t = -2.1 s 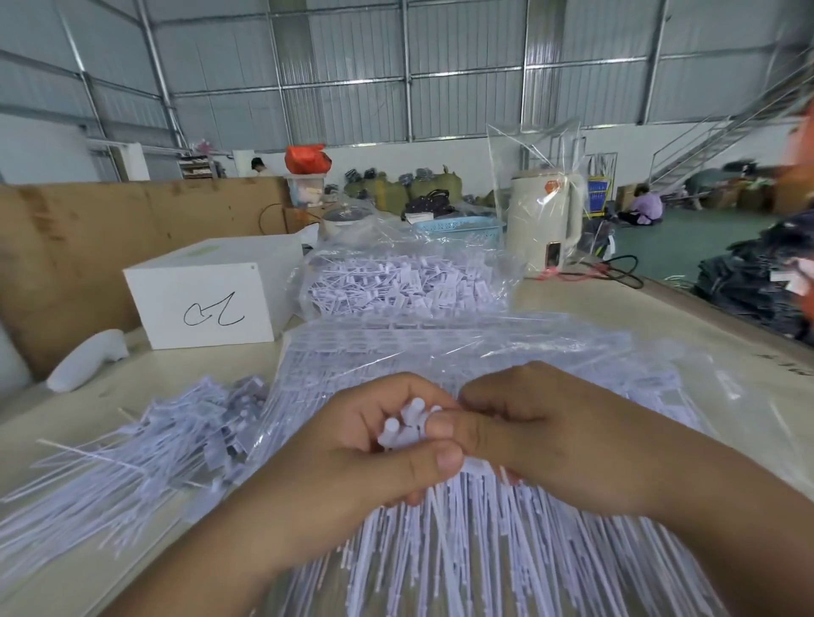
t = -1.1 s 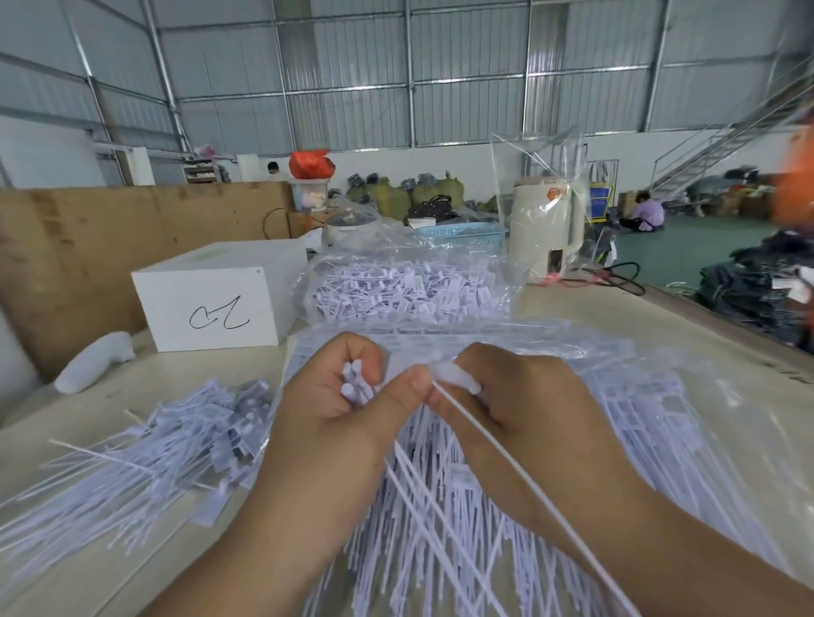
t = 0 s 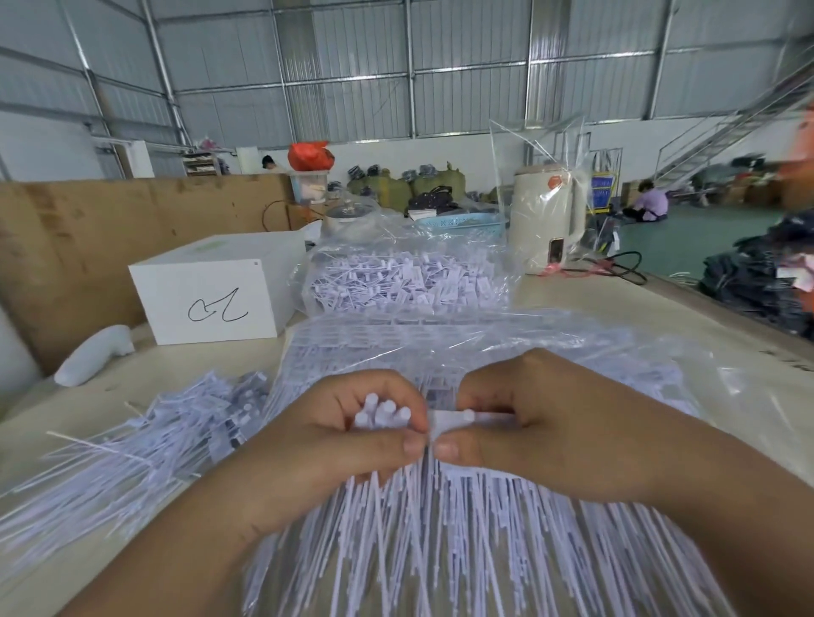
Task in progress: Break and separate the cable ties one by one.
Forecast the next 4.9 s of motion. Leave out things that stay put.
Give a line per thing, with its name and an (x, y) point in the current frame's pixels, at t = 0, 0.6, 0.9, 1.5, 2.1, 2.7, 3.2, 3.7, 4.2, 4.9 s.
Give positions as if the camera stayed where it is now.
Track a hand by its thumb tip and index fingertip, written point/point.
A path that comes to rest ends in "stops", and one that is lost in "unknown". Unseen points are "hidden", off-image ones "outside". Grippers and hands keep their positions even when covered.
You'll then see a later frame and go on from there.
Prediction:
bunch of white cable ties: (380, 419) (367, 409) (371, 388) (403, 431) (381, 390) (382, 389) (395, 426) (383, 419) (361, 388) (413, 430)
row of joined white cable ties: (464, 420) (440, 390) (476, 311) (480, 410) (452, 345) (459, 370) (477, 414) (450, 404) (437, 351) (464, 436)
left hand: (427, 452)/(420, 442) (431, 452)/(388, 425) (438, 403)/(391, 402) (447, 460)/(477, 428) (438, 387)/(408, 379) (442, 403)/(430, 386) (430, 468)/(457, 440) (443, 457)/(423, 435) (419, 379)/(397, 382) (459, 455)/(485, 391)
right hand: (429, 444)/(498, 451) (427, 394)/(500, 416) (454, 314)/(509, 369) (414, 429)/(427, 407) (423, 341)/(493, 394) (424, 369)/(435, 361) (420, 435)/(415, 373) (422, 422)/(480, 439) (427, 340)/(487, 393) (408, 484)/(409, 307)

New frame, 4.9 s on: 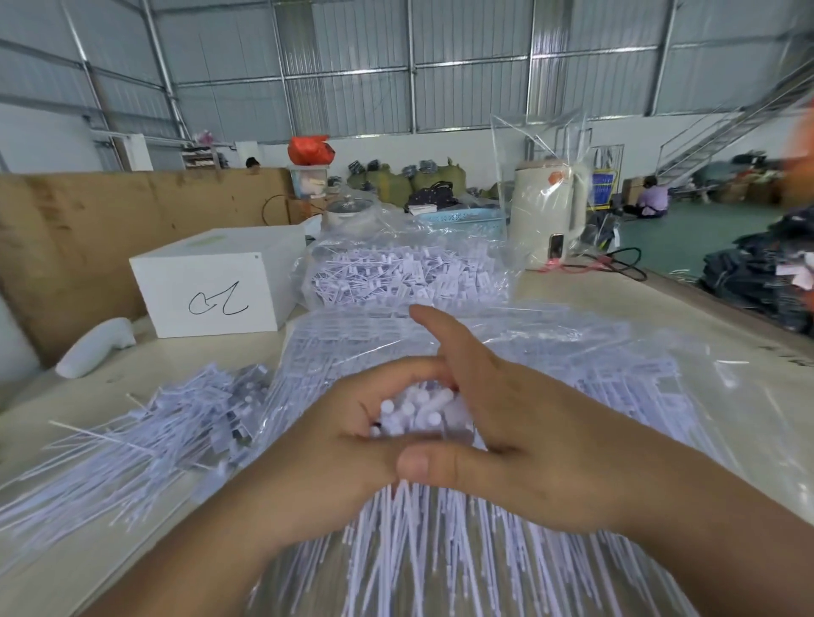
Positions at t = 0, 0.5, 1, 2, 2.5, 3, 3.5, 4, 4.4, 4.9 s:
bunch of white cable ties: (413, 417) (386, 408) (370, 372) (404, 432) (399, 406) (381, 375) (404, 413) (386, 417) (375, 377) (391, 398)
row of joined white cable ties: (463, 422) (451, 399) (447, 347) (445, 401) (457, 381) (442, 350) (470, 389) (451, 412) (442, 359) (461, 386)
left hand: (458, 442)/(484, 380) (439, 438)/(424, 430) (426, 374)/(402, 378) (435, 472)/(476, 409) (427, 448)/(439, 400) (435, 398)/(413, 366) (439, 463)/(463, 406) (415, 460)/(417, 427) (432, 396)/(407, 378) (447, 422)/(427, 408)
right hand: (408, 468)/(409, 296) (438, 412)/(455, 432) (421, 356)/(473, 395) (421, 411)/(408, 380) (437, 389)/(505, 409) (424, 332)/(477, 385) (425, 419)/(417, 308) (434, 422)/(485, 443) (427, 362)/(458, 396) (431, 410)/(437, 383)

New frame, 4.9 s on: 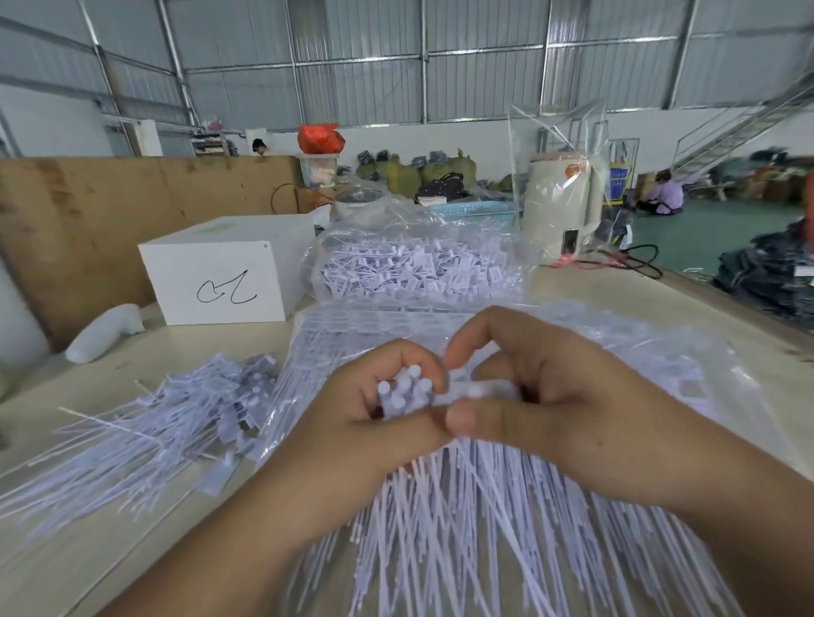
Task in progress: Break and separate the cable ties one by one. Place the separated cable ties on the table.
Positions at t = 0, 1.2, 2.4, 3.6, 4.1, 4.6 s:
bunch of white cable ties: (406, 398) (390, 412) (235, 342) hidden hidden hidden
large clear plastic bag of cable tie rows: (560, 324) (560, 324) (560, 324) (513, 347) (537, 294) (549, 308)
left hand: (465, 426)/(442, 410) (417, 402)/(408, 330) (245, 358)/(219, 357) (428, 439)/(433, 394) (455, 400)/(457, 353) (446, 394)/(465, 359)
right hand: (449, 414)/(455, 385) (395, 440)/(415, 336) (348, 503)/(354, 512) (538, 391)/(519, 355) (536, 392)/(508, 344) (484, 420)/(459, 371)

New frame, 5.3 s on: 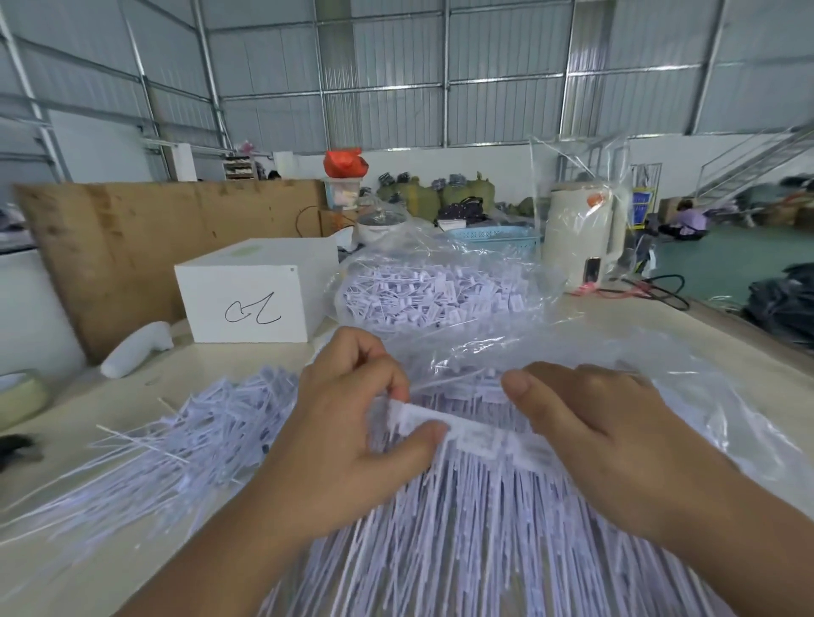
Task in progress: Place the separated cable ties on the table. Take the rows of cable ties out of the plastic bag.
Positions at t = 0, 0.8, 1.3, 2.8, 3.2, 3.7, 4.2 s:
row of joined white cable ties: (468, 436) (465, 437) (462, 446) (384, 345) (406, 350) (450, 378) (465, 412)
left hand: (440, 428)/(405, 414) (384, 379)/(333, 406) (377, 378)/(359, 399) (338, 288)/(379, 294) (320, 304)/(361, 288) (416, 377)/(412, 340) (480, 435)/(473, 409)
right hand: (520, 375)/(498, 430) (532, 403)/(515, 423) (526, 475)/(573, 466) (442, 408)/(438, 403) (491, 393)/(519, 351) (528, 413)/(547, 407) (500, 457)/(502, 462)

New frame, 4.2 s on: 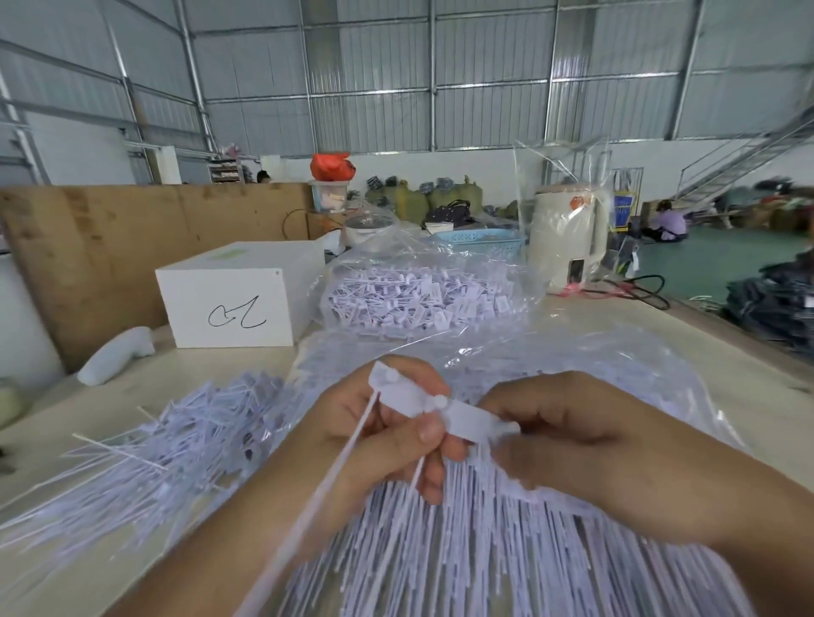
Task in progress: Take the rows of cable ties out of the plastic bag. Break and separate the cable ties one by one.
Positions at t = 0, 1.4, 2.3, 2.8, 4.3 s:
row of joined white cable ties: (445, 411) (470, 386) (483, 396) (462, 390) (482, 479)
bunch of white cable ties: hidden hidden (380, 438) (413, 420) (398, 518)
left hand: (458, 433)/(453, 407) (460, 415)/(409, 453) (402, 374)/(363, 407) (453, 424)/(482, 373) (453, 466)/(489, 481)
right hand: (480, 454)/(483, 459) (448, 379)/(466, 434) (445, 389)/(449, 438) (454, 385)/(467, 458) (414, 544)/(409, 349)

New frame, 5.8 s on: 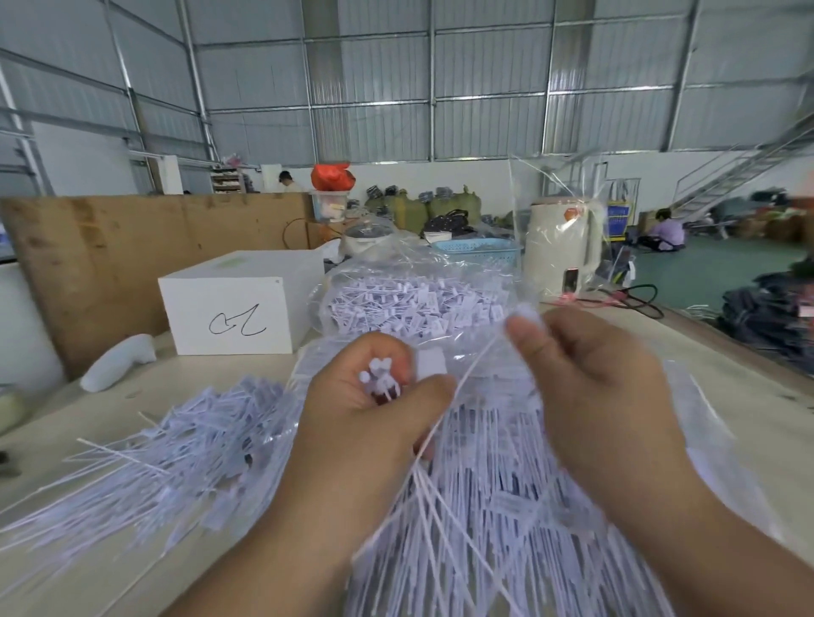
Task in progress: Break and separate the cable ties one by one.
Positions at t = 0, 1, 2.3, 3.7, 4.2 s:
row of joined white cable ties: (528, 318) (483, 455) (504, 442) (465, 403) (473, 426)
bunch of white cable ties: (392, 385) (403, 444) (441, 439) (389, 417) (409, 429)
left hand: (453, 389)/(412, 395) (458, 465)/(453, 468) (484, 441)/(506, 433) (442, 413)/(432, 410) (458, 446)/(469, 421)
right hand: (504, 319)/(547, 383) (457, 480)/(522, 475) (486, 469)/(444, 345) (424, 409)/(469, 426) (443, 452)/(442, 323)

